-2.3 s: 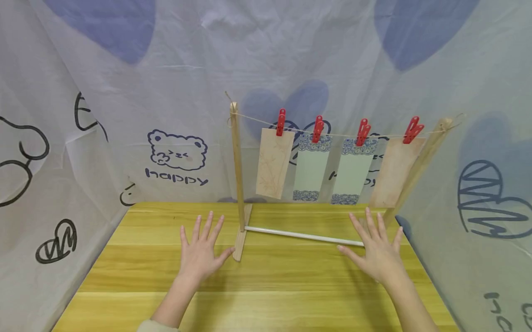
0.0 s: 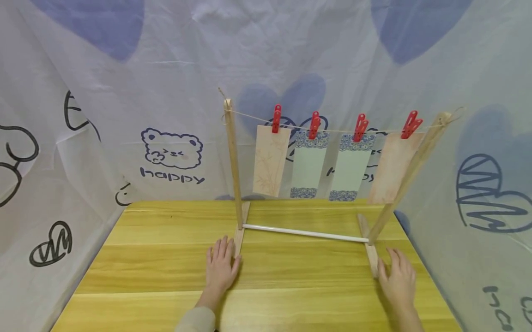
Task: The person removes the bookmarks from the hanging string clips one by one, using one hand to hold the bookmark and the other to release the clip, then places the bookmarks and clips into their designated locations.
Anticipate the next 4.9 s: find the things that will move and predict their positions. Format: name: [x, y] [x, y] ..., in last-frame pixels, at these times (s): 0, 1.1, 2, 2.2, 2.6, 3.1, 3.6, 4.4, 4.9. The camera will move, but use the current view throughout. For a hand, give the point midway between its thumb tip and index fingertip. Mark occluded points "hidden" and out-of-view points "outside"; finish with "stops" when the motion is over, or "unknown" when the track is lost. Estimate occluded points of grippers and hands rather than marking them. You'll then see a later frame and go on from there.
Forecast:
wooden rack with string and white crossbar: [304, 233] [304, 233] [304, 233] [304, 233] [304, 233] [299, 231] [293, 229] [285, 228] [282, 227]
right hand: [376, 250] [369, 258] [368, 261] [368, 261] [367, 260] [362, 256] [355, 252] [348, 247] [345, 245]

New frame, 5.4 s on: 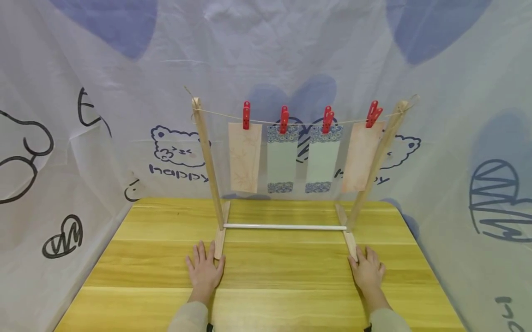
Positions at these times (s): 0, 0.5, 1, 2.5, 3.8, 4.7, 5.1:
left hand: [220, 245] [218, 244] [218, 244] [216, 239] [215, 196] [220, 180] [223, 176]

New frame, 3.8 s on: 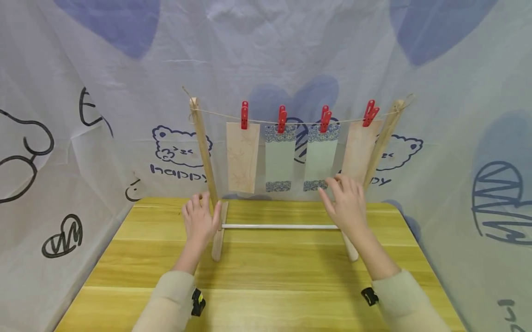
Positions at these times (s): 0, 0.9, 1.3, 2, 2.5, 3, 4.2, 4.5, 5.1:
left hand: [216, 196] [221, 181] [224, 176] [229, 170] [229, 171] [231, 171] [236, 178] stops
right hand: [318, 185] [294, 152] [280, 139] [265, 116] [251, 110] [245, 108] stops

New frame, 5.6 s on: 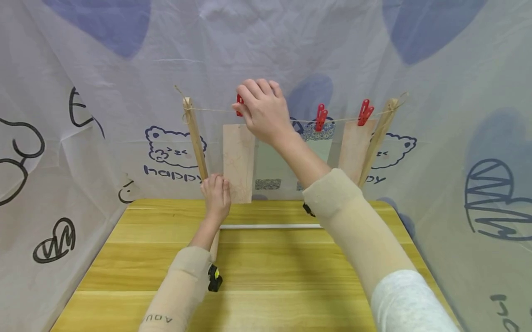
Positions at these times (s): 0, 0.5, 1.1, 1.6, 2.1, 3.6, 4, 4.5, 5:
beige paper bookmark: [239, 163] [235, 164] [236, 165] [235, 165] [231, 169] [207, 198] [200, 206] [189, 213] [174, 221]
red clothespin: [239, 105] [244, 102] [245, 100] [251, 103] [266, 112] [308, 169] [322, 181] [340, 193] [352, 207]
left hand: [228, 181] [225, 182] [225, 183] [224, 184] [221, 188] [199, 216] [192, 224] [184, 231] [168, 239]
right hand: [236, 102] [239, 105] [240, 103] [246, 107] [260, 115] [304, 169] [319, 181] [335, 192] [346, 204]

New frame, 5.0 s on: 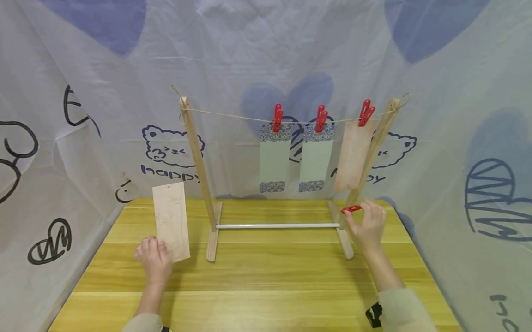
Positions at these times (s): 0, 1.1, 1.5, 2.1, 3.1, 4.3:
beige paper bookmark: [171, 222] [157, 242] [155, 249] [154, 255] [152, 262] [152, 264]
red clothespin: [352, 209] [370, 239] [369, 252] [362, 266] [357, 270] [356, 270]
left hand: [165, 240] [150, 254] [148, 258] [146, 262] [143, 265] [144, 268]
right hand: [346, 206] [361, 235] [360, 247] [353, 260] [346, 262] [344, 260]

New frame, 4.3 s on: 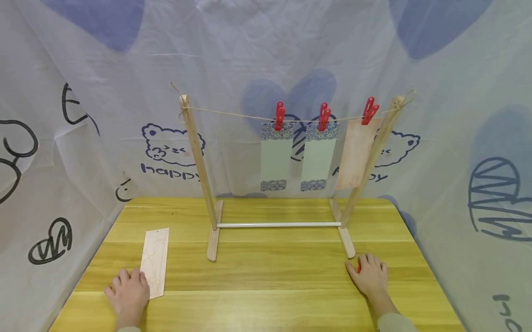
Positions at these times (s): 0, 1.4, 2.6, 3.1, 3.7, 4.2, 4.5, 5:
left hand: [145, 267] [161, 244] [192, 209] [205, 197] [220, 188] [231, 180] [238, 176] [248, 173]
right hand: [346, 258] [346, 228] [347, 171] [340, 156] [331, 138] [321, 125] [310, 120] [298, 113]

